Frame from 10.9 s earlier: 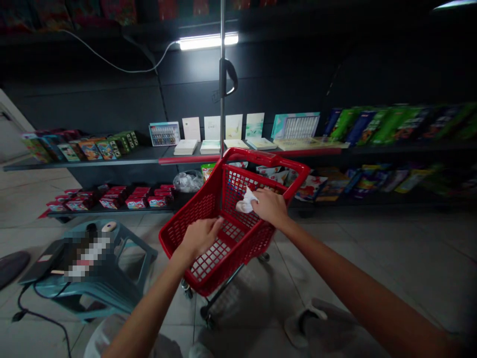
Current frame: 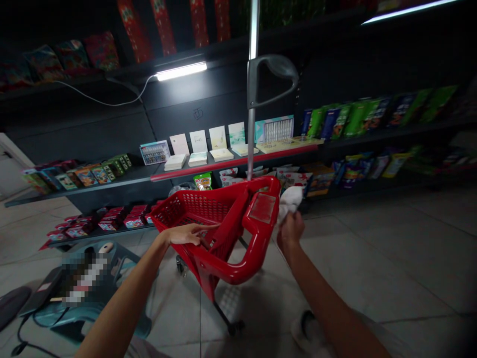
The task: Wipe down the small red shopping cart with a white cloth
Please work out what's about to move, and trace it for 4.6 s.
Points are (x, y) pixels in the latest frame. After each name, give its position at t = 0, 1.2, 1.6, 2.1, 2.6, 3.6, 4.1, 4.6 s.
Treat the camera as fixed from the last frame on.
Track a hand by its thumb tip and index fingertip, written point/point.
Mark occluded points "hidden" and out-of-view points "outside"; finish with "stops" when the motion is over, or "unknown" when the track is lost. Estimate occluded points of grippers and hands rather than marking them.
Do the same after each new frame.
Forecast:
small red shopping cart: (218, 227) (219, 222) (208, 226) (197, 217) (201, 218) (191, 217) (189, 212) (187, 218)
white cloth: hidden (262, 209) (247, 228) (223, 248) (272, 172) (210, 225) (178, 235) (170, 242)
left hand: (201, 247)/(218, 228) (194, 238)/(189, 243) (178, 227)/(182, 233) (208, 224)/(210, 223) (194, 226)/(197, 222) (150, 227)/(153, 217) (222, 258)/(236, 246) (221, 220)/(218, 209)

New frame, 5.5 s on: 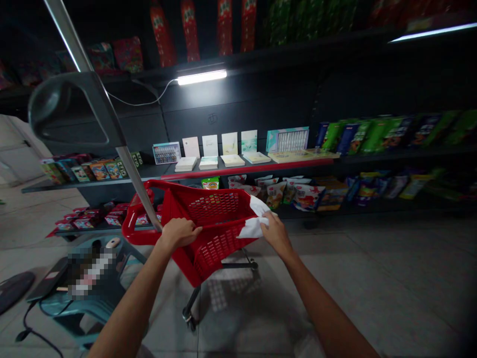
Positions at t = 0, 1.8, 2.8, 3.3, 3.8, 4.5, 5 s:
small red shopping cart: (200, 227) (211, 220) (209, 220) (208, 219) (208, 220) (211, 224) (210, 224)
white cloth: (255, 219) (200, 261) (265, 221) (253, 230) (240, 239) (266, 222) (268, 238)
left hand: (202, 228)/(191, 234) (214, 223)/(202, 228) (212, 222)/(201, 228) (215, 222)/(203, 226) (214, 218)/(201, 225) (203, 214)/(191, 222) (185, 201)/(179, 210)
right hand: (264, 223)/(262, 216) (204, 262)/(202, 255) (263, 223)/(267, 220) unknown

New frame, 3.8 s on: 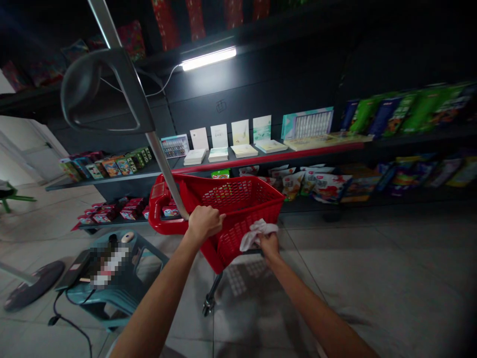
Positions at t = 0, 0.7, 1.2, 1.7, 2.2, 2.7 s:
white cloth: (256, 234) (286, 216) (290, 234) (282, 251) (284, 254) (278, 214)
left hand: (228, 214)/(214, 220) (216, 209)/(203, 217) (196, 196)/(190, 205) (259, 233)/(250, 239) (259, 241)/(247, 249) (266, 257)/(245, 254)
right hand: (258, 227)/(261, 224) (297, 221)/(293, 214) (305, 231)/(296, 227) (286, 241)/(278, 235) (292, 254)/(279, 245) (292, 217)/(288, 209)

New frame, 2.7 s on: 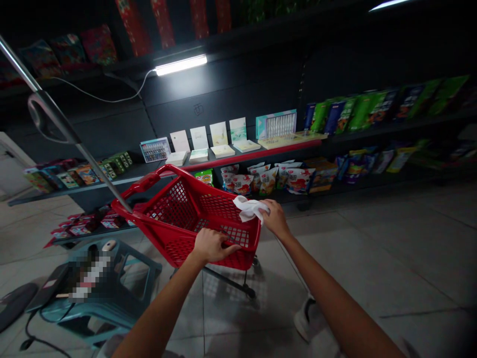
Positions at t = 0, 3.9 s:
small red shopping cart: (195, 221) (202, 206)
white cloth: (250, 208) (266, 224)
left hand: (238, 246)/(221, 247) (249, 219)/(233, 222)
right hand: (261, 209)/(258, 203) (261, 221)/(262, 221)

